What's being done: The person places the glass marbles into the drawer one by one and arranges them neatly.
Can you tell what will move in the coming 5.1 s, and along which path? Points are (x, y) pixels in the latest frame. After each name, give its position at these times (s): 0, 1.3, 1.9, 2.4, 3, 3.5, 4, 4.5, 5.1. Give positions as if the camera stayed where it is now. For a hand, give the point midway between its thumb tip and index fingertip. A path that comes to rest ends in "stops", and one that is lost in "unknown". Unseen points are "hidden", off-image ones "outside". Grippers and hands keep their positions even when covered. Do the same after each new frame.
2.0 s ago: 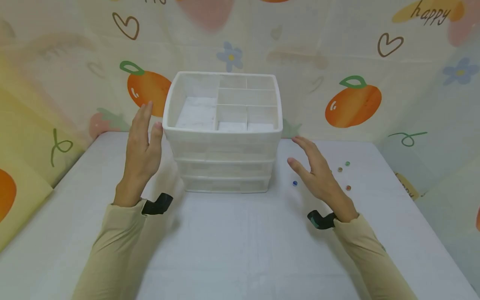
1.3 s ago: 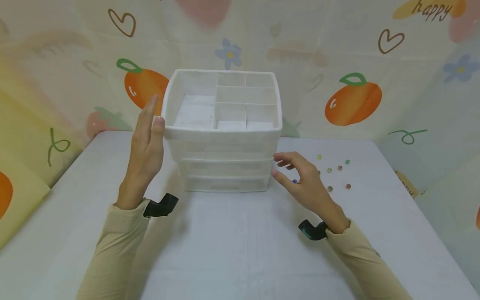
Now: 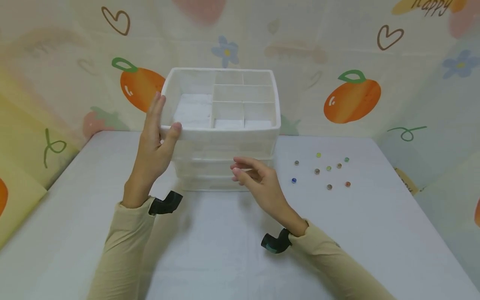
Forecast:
clear plastic drawer: (221, 148) (221, 148) (223, 148) (222, 150) (222, 154) (221, 159) (220, 162) (218, 165) (218, 168)
right hand: (230, 166) (214, 156) (214, 153) (215, 156) (215, 163) (214, 170) (215, 176) (214, 183) (213, 187)

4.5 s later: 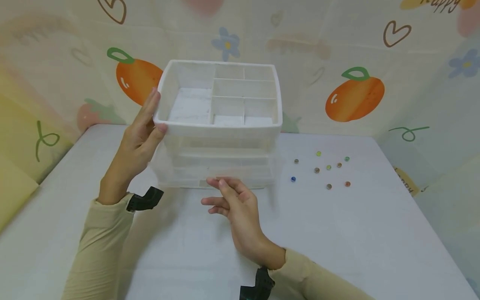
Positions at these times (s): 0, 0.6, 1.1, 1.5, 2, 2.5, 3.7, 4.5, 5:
left hand: (159, 111) (159, 112) (161, 110) (165, 101) (166, 100) (164, 100) (165, 101) (169, 106) (169, 106)
right hand: (212, 181) (211, 186) (212, 190) (211, 191) (210, 196) (212, 220) (303, 149) (288, 169) (287, 176)

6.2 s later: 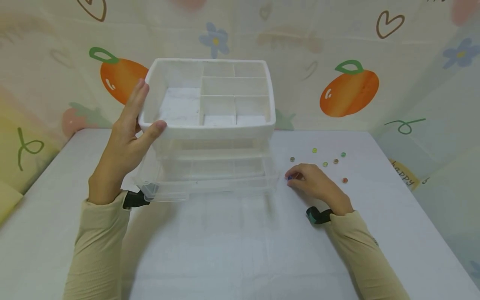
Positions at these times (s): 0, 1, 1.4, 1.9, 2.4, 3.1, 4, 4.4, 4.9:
blue glass marble: (289, 178) (290, 168) (288, 164) (288, 159) (287, 157) (277, 154) (246, 151) (235, 154) (231, 159)
right hand: (283, 180) (283, 171) (281, 168) (281, 162) (281, 162) (273, 159) (245, 158) (235, 160) (230, 165)

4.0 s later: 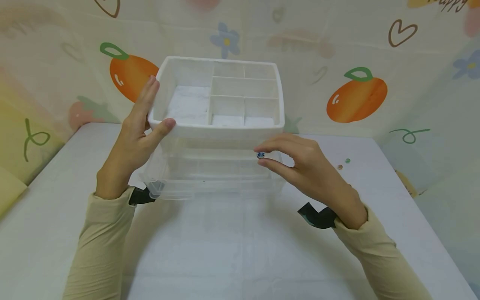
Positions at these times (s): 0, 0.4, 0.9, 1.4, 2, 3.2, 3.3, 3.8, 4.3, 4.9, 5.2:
blue glass marble: (261, 155) (249, 158) (244, 162) (244, 168) (241, 171) (223, 178) stops
right hand: (254, 160) (244, 162) (238, 167) (237, 173) (235, 177) (258, 164) (262, 162) (277, 156) (285, 153) (290, 155) (290, 157)

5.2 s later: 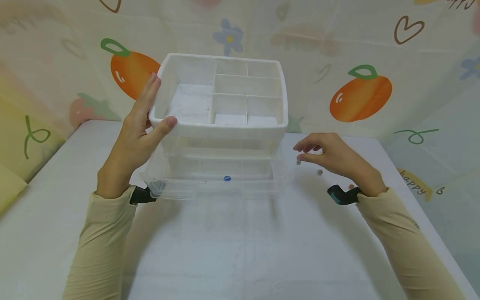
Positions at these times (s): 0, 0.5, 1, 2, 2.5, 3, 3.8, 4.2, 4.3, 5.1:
gray-brown glass marble: (299, 163) (299, 163) (299, 163) (298, 162) (298, 162) (298, 163) (300, 162) (300, 159) (300, 158) (304, 151)

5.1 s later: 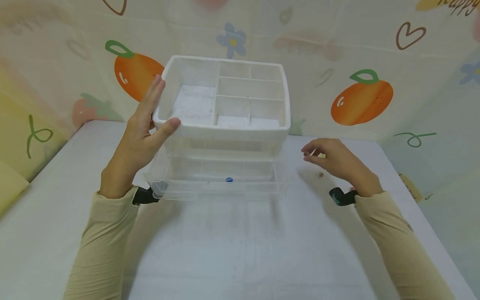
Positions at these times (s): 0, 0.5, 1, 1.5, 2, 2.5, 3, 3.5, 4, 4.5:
gray-brown glass marble: (306, 153) (309, 151) (312, 148) (314, 144) (313, 144) (301, 149) (284, 153) (265, 160) (253, 168) (247, 172)
right hand: (299, 156) (302, 154) (304, 151) (306, 148) (306, 148) (293, 155) (278, 159) (259, 166) (248, 172) (240, 176)

